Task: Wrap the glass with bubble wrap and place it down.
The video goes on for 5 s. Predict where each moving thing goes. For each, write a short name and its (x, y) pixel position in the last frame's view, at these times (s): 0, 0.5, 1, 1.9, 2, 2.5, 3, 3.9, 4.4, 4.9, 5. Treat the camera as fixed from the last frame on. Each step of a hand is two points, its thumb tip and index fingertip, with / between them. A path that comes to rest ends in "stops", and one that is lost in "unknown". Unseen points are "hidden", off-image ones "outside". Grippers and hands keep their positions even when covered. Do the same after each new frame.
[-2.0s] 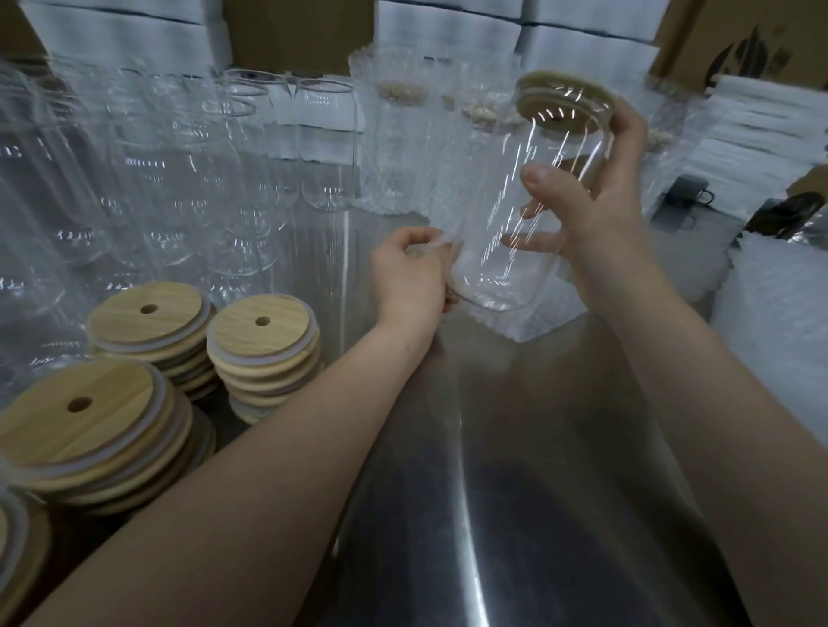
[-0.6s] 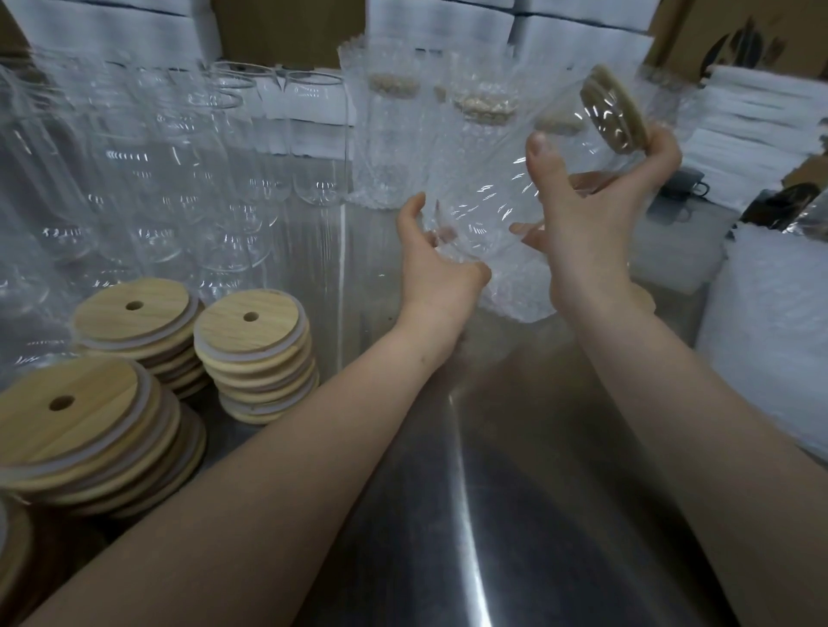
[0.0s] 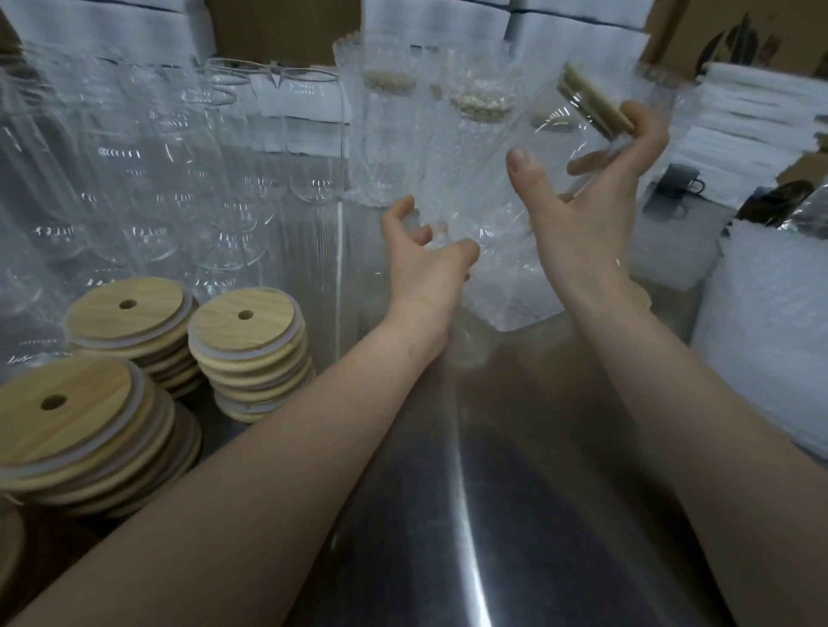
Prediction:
clear glass with bamboo lid: (536, 172) (548, 173) (559, 175) (528, 178) (515, 185) (560, 150) (532, 162) (497, 223) (493, 225) (485, 229) (483, 229)
bubble wrap pouch: (505, 274) (494, 276) (509, 270) (495, 311) (490, 305) (500, 253) (505, 233) (497, 223) (498, 212) (490, 211) (488, 211)
left hand: (468, 252)/(419, 197) (445, 229)/(426, 203) (494, 266)/(464, 193) (526, 237)/(456, 183) (524, 230)/(447, 174) (536, 260)/(451, 177) (542, 227)/(484, 171) (524, 213)/(472, 159) (525, 200)/(464, 152) (464, 106)/(472, 102) (456, 91)/(474, 93)
right hand: (518, 145)/(609, 118) (547, 135)/(632, 107) (567, 138)/(645, 138) (510, 157)/(587, 108) (495, 169)/(568, 109) (534, 140)/(629, 79) (510, 160)/(584, 81) (498, 172)/(542, 147) (618, 114)/(573, 109) (576, 173)/(596, 97) (563, 177)/(565, 112)

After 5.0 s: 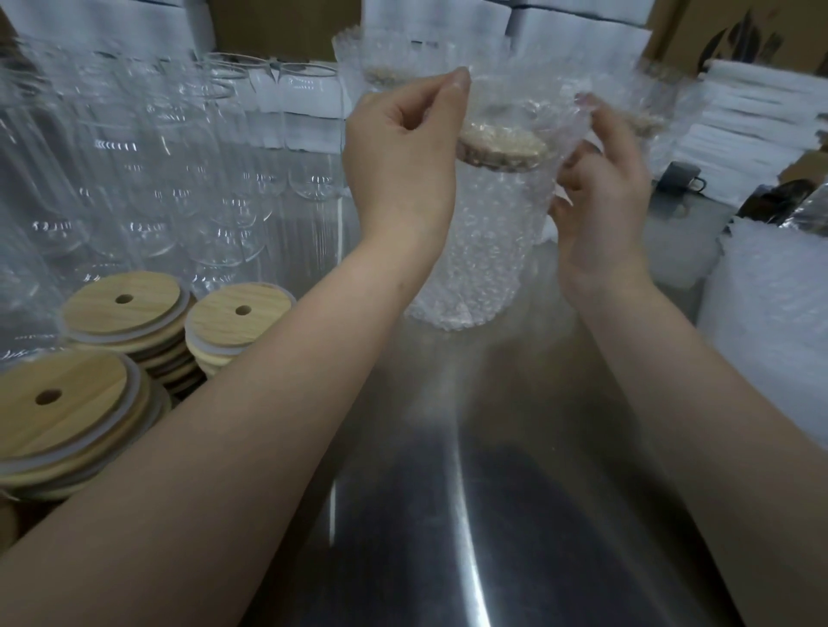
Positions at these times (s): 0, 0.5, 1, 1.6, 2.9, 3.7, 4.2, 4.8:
clear glass with bamboo lid: (483, 225) (485, 228) (493, 224) (489, 227) (484, 225) (492, 215) (504, 219) (432, 123)
bubble wrap pouch: (488, 207) (489, 205) (497, 205) (491, 206) (485, 208) (492, 206) (504, 208) (430, 124)
left hand: (456, 85)/(475, 87) (394, 39)/(423, 63) (487, 158)/(485, 163) (439, 123)/(447, 111) (433, 178)/(437, 153) (504, 245)/(502, 165) (456, 225)/(476, 215) (468, 295)/(490, 305)
right hand: (564, 173)/(566, 107) (546, 152)/(544, 143) (565, 157)/(576, 143) (541, 158)/(560, 153) (541, 174)/(559, 162) (502, 118)/(503, 152) (479, 143)/(522, 145) (392, 29)/(449, 34)

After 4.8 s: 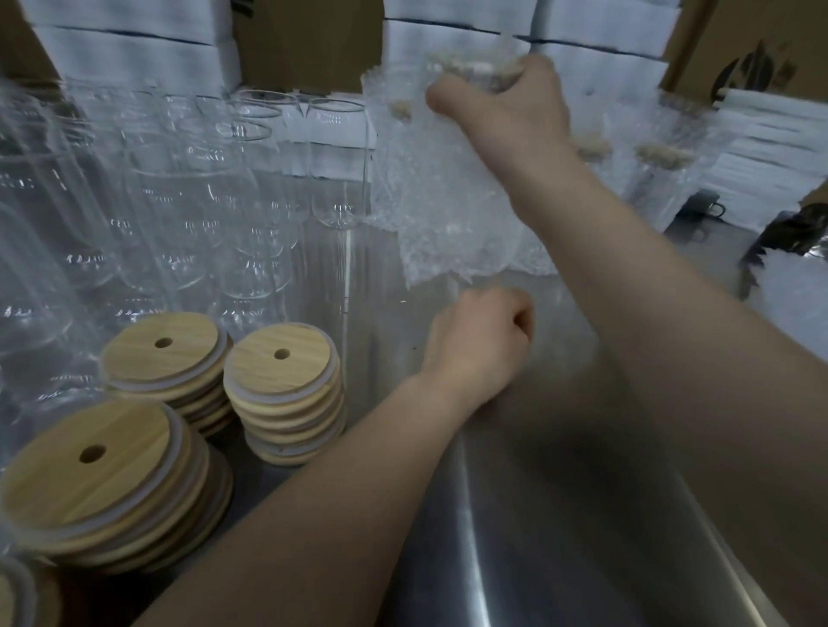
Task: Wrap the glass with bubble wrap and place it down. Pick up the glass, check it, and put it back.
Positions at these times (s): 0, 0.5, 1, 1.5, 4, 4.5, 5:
clear glass with bamboo lid: (466, 162) (405, 182) (412, 187) (420, 189) stops
bubble wrap pouch: (463, 162) (405, 175) (412, 181) (420, 184) (427, 181) stops
clear glass without lid: (338, 164) (338, 164) (338, 164) (338, 164) (333, 163) (337, 162) (380, 194)
left hand: (500, 331)/(525, 343) (524, 324)/(517, 343) (520, 335)/(515, 351) (514, 334)/(532, 355) unknown
right hand: (431, 74)/(484, 76) (366, 114)/(422, 102) (397, 130)/(414, 123) (419, 136)/(421, 112) (332, 145)/(346, 86) (344, 138)/(343, 104) (409, 151)/(432, 146)

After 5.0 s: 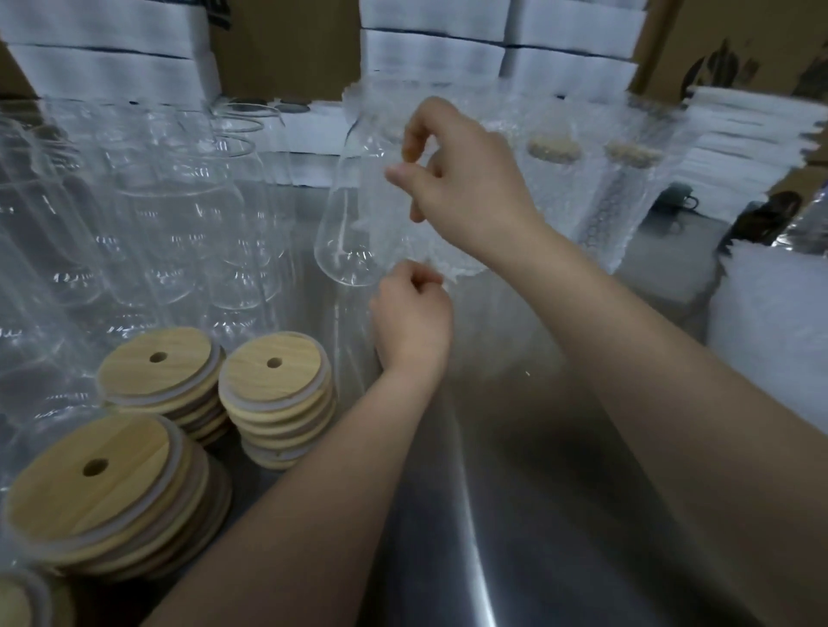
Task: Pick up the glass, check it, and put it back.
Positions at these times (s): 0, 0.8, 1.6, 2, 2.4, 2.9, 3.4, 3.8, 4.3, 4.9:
clear glass without lid: (362, 203) (477, 223) (467, 231) (455, 252) (440, 248) (425, 251) (440, 257) (428, 256) (432, 260) (437, 246)
left hand: (422, 294)/(443, 280) (493, 268)/(420, 211) (454, 226)/(464, 232) (412, 222)/(472, 238) (392, 235)/(447, 249) (378, 243)/(432, 239) (385, 236)/(450, 243) (379, 233)/(438, 247) (370, 237)/(451, 248) (414, 221)/(462, 250)
right hand: (387, 162)/(409, 156) (522, 212)/(541, 190) (479, 239)/(479, 251) (453, 259)/(468, 231) (430, 282)/(475, 215) (455, 246)/(465, 224) (423, 280)/(459, 236) (417, 282)/(468, 214) (446, 253)/(432, 268) (432, 275)/(486, 212)

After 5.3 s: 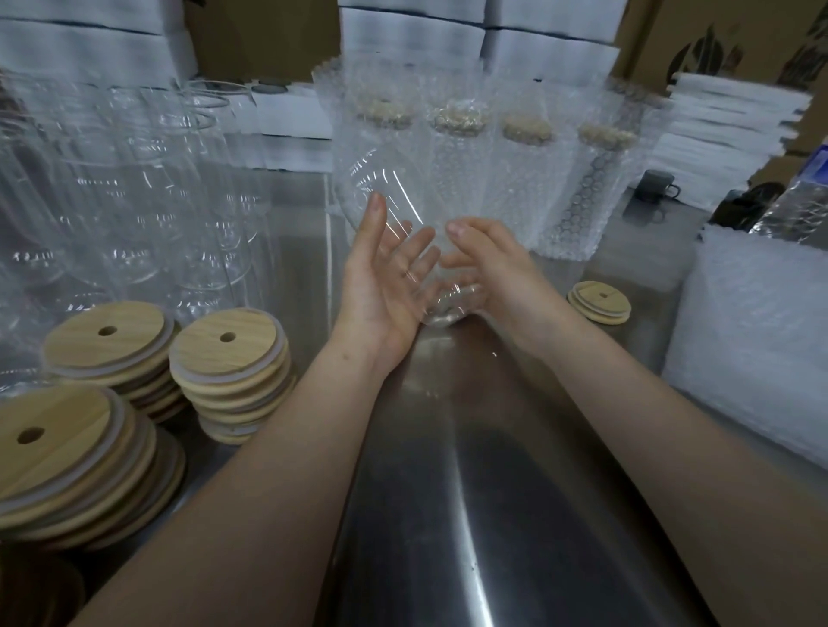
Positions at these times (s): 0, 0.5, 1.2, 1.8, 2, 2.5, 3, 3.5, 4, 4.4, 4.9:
clear glass without lid: (409, 233) (399, 228) (394, 230) (393, 237) (396, 241) (404, 223) (430, 229) (470, 253) (457, 251) (453, 256) (446, 259)
left hand: (384, 197)/(415, 223) (392, 196)/(428, 223) (415, 217)/(430, 221) (388, 207)/(445, 225) (395, 205)/(430, 227) (401, 212)/(416, 225) (432, 206)/(411, 210) (446, 210)/(471, 227) (404, 214)/(448, 223) (398, 210)/(455, 237) (390, 219)/(437, 234)
right hand: (442, 226)/(444, 229) (399, 255)/(436, 237) (434, 235)/(439, 231) (387, 272)/(436, 220) (397, 277)/(431, 216) (420, 260)/(445, 220) (471, 193)/(445, 211) (518, 184)/(441, 223) (479, 178)/(465, 198) (453, 197)/(490, 182) (449, 207)/(486, 178)

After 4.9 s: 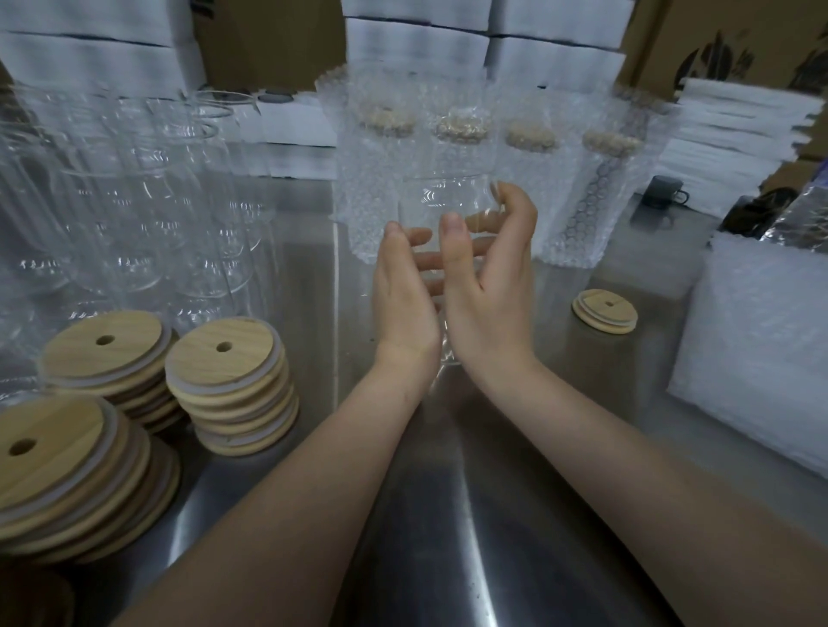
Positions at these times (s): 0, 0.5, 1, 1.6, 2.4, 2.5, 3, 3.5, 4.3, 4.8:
clear glass without lid: (446, 268) (454, 273) (474, 260) (465, 232) (435, 241) (434, 239) (438, 226) (457, 238) (417, 219) (378, 239)
left hand: (390, 227)/(438, 243) (392, 216)/(456, 256) (526, 287)/(449, 206) (497, 277)/(426, 187) (450, 283)/(422, 193) (452, 282)/(414, 192) (460, 268)/(392, 188) (466, 280)/(417, 194) (463, 260)/(375, 184) (351, 201)/(388, 233)
right hand: (449, 215)/(487, 186) (513, 178)/(457, 183) (534, 176)/(474, 186) (517, 185)/(464, 182) (468, 214)/(461, 196) (448, 223)/(462, 195) (452, 252)/(451, 182) (499, 200)/(476, 207) (472, 187)/(454, 178) (398, 295)/(417, 210)

